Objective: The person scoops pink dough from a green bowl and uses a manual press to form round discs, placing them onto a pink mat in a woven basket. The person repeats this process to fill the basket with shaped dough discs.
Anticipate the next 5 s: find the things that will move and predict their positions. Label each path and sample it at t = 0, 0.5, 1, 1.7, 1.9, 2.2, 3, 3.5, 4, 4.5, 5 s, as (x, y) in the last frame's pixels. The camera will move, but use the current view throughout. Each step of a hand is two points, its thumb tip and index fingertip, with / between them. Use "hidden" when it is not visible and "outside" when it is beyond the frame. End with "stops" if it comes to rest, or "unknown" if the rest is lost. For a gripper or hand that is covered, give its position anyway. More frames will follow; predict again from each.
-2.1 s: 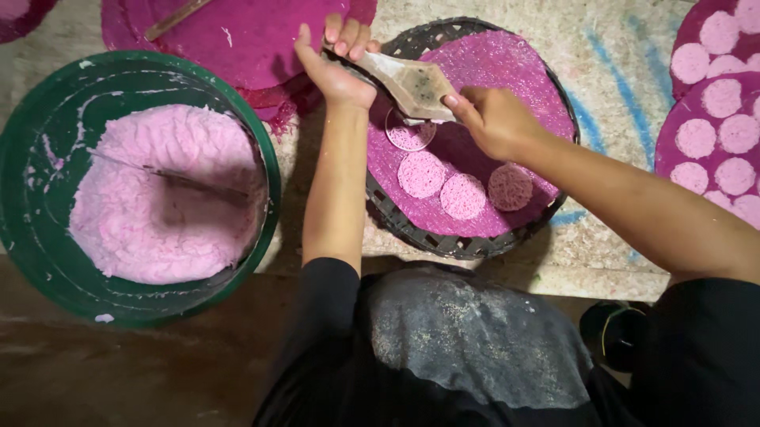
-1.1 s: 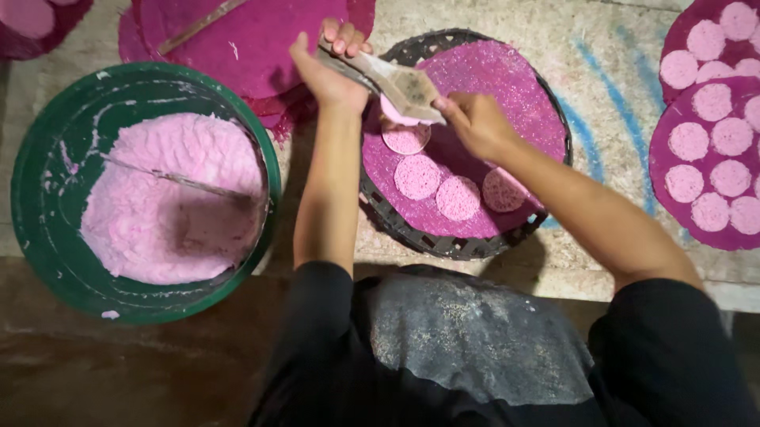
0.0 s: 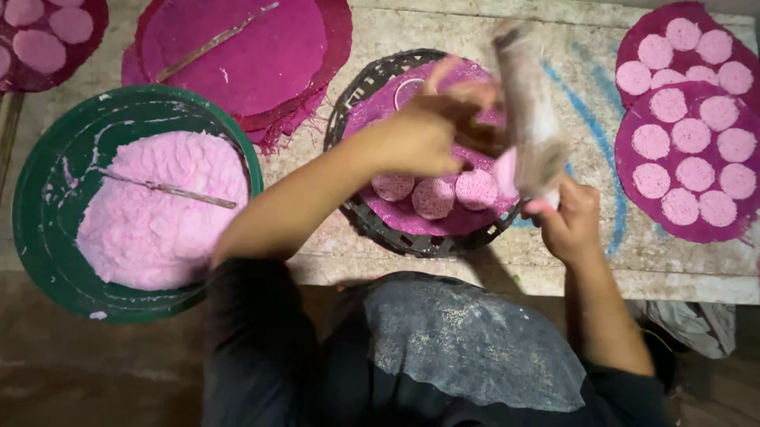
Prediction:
wooden dough press with brass nozzle: (532, 136) (352, 334) (201, 267) (159, 208) (147, 213) (145, 216) (137, 201) (132, 187) (166, 160) (118, 161) (141, 148)
wooden dough spatula: (166, 189) (166, 189) (166, 189) (208, 151) (222, 139) (244, 119) (211, 135) (197, 134) (196, 150) (207, 179) (207, 200)
left hand: (460, 176)/(500, 92) (348, 315)/(374, 295) (156, 280)/(183, 257) (190, 238)/(189, 230) (173, 250)/(180, 250) (168, 264)/(176, 266) (159, 248)/(180, 229) (160, 234)/(176, 220) (202, 195)/(210, 183) (150, 184)/(141, 169) (143, 154)/(108, 130)
right hand: (527, 198)/(530, 190) (395, 317)/(415, 285) (331, 246)/(338, 228) (235, 196)/(233, 179) (228, 158)/(230, 144) (320, 130)/(315, 131) (302, 120)/(273, 112) (293, 128)/(251, 112) (279, 149)/(253, 138) (300, 170)/(262, 153) (275, 199)/(246, 177)

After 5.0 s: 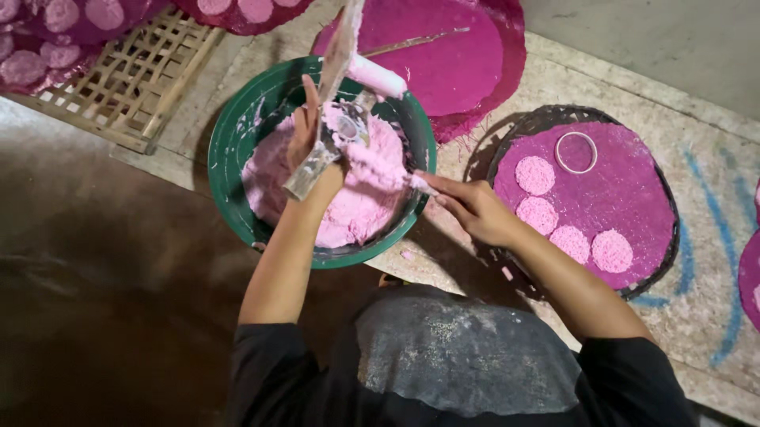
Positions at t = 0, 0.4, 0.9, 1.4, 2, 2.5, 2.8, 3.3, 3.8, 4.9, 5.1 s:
wooden dough press with brass nozzle: (340, 113) (337, 107) (326, 112) (369, 173) (300, 137) (335, 141) (333, 165) (378, 175) (529, 280) (637, 266) (643, 256)
wooden dough spatula: (404, 178) (389, 175) (388, 175) (428, 183) (388, 179) (406, 169) (406, 178) (364, 177) (324, 175) stops
black woven basket with pink mat: (582, 202) (582, 202) (582, 202) (582, 202) (582, 202) (582, 202) (582, 202) (582, 202) (582, 202) (546, 201) (550, 202)
left hand: (335, 119)/(327, 89) (348, 123)/(319, 78) (337, 115)/(283, 69) (369, 180)/(358, 139) (326, 147)/(300, 102) (330, 146)/(300, 102) (334, 176)/(294, 129) (375, 227)/(386, 214) (502, 289)/(505, 259) (452, 213)/(444, 183) (471, 249)/(452, 208)
right hand: (440, 198)/(422, 169) (419, 200)/(402, 170) (420, 195)/(402, 170) (408, 197)/(390, 180) (420, 201)/(399, 176) (434, 173)/(428, 169) (389, 190)/(384, 176) (454, 149)/(425, 76) (584, 332)/(629, 315) (606, 325)/(593, 293) (613, 316)/(601, 287)

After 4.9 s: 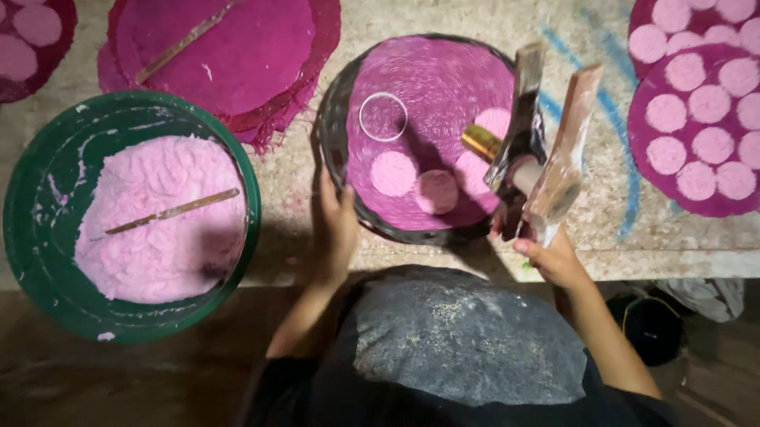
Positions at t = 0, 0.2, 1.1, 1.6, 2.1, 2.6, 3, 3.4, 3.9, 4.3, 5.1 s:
wooden dough press with brass nozzle: (534, 172) (533, 162) (441, 189) (404, 133) (422, 126) (401, 133) (410, 118) (392, 120) (493, 105) (533, 118) (535, 125)
white ring mold: (384, 116) (384, 116) (384, 116) (384, 116) (384, 116) (384, 116) (384, 116) (384, 116) (398, 155) (389, 118) (392, 149)
black woven basket with pink mat: (427, 138) (425, 142) (441, 136) (441, 136) (441, 136) (441, 136) (441, 136) (441, 136) (441, 136) (441, 136) (452, 140)
left hand: (351, 183)/(330, 155) (379, 213)/(341, 182) (309, 110)/(386, 73) (279, 86)/(308, 93) (314, 81)/(334, 89) (288, 79)/(316, 89) (302, 63)/(329, 78) (278, 61)/(315, 68) (400, 190)/(395, 124) (391, 153)/(373, 89) (394, 178)/(395, 176)
right hand: (517, 246)/(506, 213) (517, 237)/(508, 205) (493, 193)/(474, 226) (447, 138)/(462, 172) (457, 132)/(481, 158) (438, 142)/(449, 169) (448, 126)/(455, 145) (431, 133)/(434, 154) (531, 146)/(486, 145) (566, 159)/(506, 162) (565, 170)/(513, 177)

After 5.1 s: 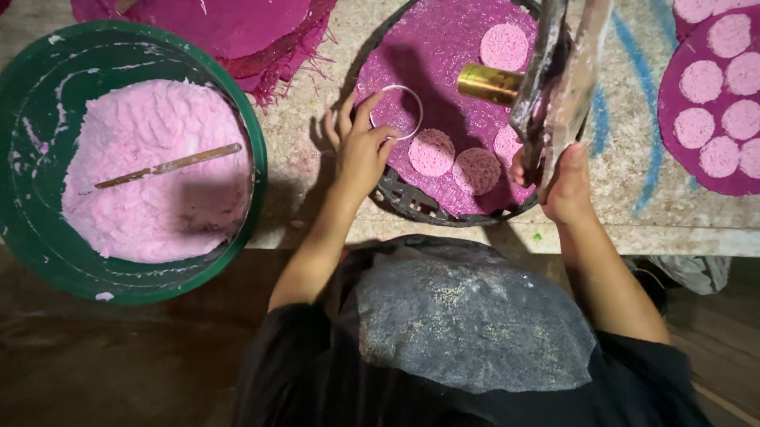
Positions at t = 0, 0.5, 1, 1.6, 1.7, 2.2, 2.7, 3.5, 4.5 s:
wooden dough press with brass nozzle: (556, 95) (439, 108) (396, 94) (390, 77) (395, 87) (451, 103) (450, 300) (440, 187) (361, 153)
left hand: (395, 144)/(396, 143) (336, 23)/(360, 32) (297, 36)/(315, 58) (287, 7)/(306, 31) (302, 18)/(313, 43) (463, 154)/(468, 101) (417, 292)/(444, 236) (410, 235)/(416, 221) (364, 209)/(361, 183)
right hand: (583, 148)/(524, 151) (483, 108)/(483, 150) (438, 90)/(466, 123) (428, 78)/(439, 96) (433, 86)/(439, 103) (517, 156)/(535, 102) (538, 311)/(538, 280) (575, 211)/(608, 241) (615, 201)/(630, 188)

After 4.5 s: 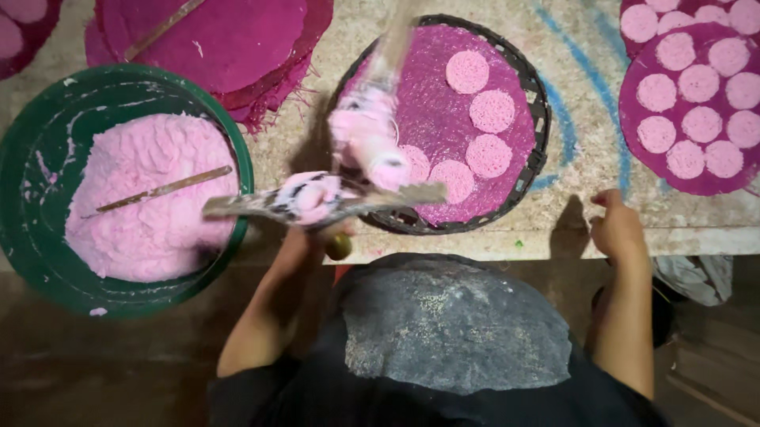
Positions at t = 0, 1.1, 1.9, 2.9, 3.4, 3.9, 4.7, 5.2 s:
wooden dough press with brass nozzle: (338, 172) (273, 186) (277, 188) (272, 185) (286, 186) (222, 191) (222, 199) (198, 195)
white ring mold: hidden (374, 134) (371, 132) (397, 77) (389, 75) stops
pink dough disc: (410, 164) (410, 164) (410, 164) (410, 164) (377, 128) (337, 116) (168, 256) hidden
left hand: (344, 224)/(340, 200) (296, 219)/(299, 217) (298, 220)/(301, 222) (294, 221)/(297, 220) (309, 222)/(303, 207) (255, 200)/(227, 193) (241, 211)/(180, 187) (221, 208)/(175, 186)
right hand: (591, 208)/(603, 195) (398, 159)/(389, 151) (376, 163)/(367, 154) (391, 102)/(401, 52) (399, 123)/(392, 113) (378, 96)/(373, 92) (294, 216)/(219, 227) (261, 214)/(194, 225)

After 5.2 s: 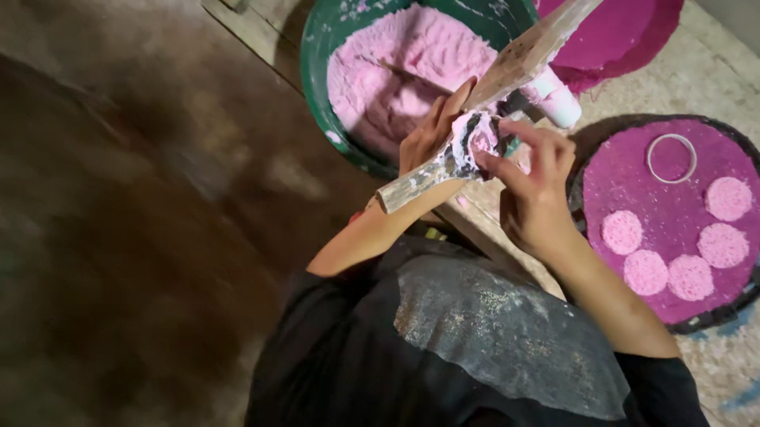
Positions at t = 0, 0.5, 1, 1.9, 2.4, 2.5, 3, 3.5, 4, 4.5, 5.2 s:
wooden dough press with brass nozzle: (484, 128) (294, 31) (329, 14) (367, 15) (409, 43) (395, 2) outside outside (443, 16) (413, 41) outside
wooden dough spatula: (406, 74) (427, 86) (467, 32) (439, 74) (450, 68) (487, 41) (486, 54) (505, 39) (496, 71) (468, 48) (445, 22)
left hand: (486, 152)/(480, 108) (322, 48)/(306, 24) (350, 36)/(346, 18) (387, 30)/outside (410, 69)/(416, 32) (405, 46)/(408, 8) (435, 5)/outside (437, 5)/outside (436, 14)/outside (422, 61)/(434, 41) (417, 6)/outside
right hand: (524, 185)/(482, 152) (456, 104)/(457, 94) (494, 62)/(495, 48) (484, 107)/(470, 93) (491, 118)/(480, 97) (512, 102)/(513, 70) (479, 106)/(488, 80) (508, 92)/(517, 55) (521, 88)/(517, 81) (513, 99)/(513, 70) (443, 73)/(452, 20)

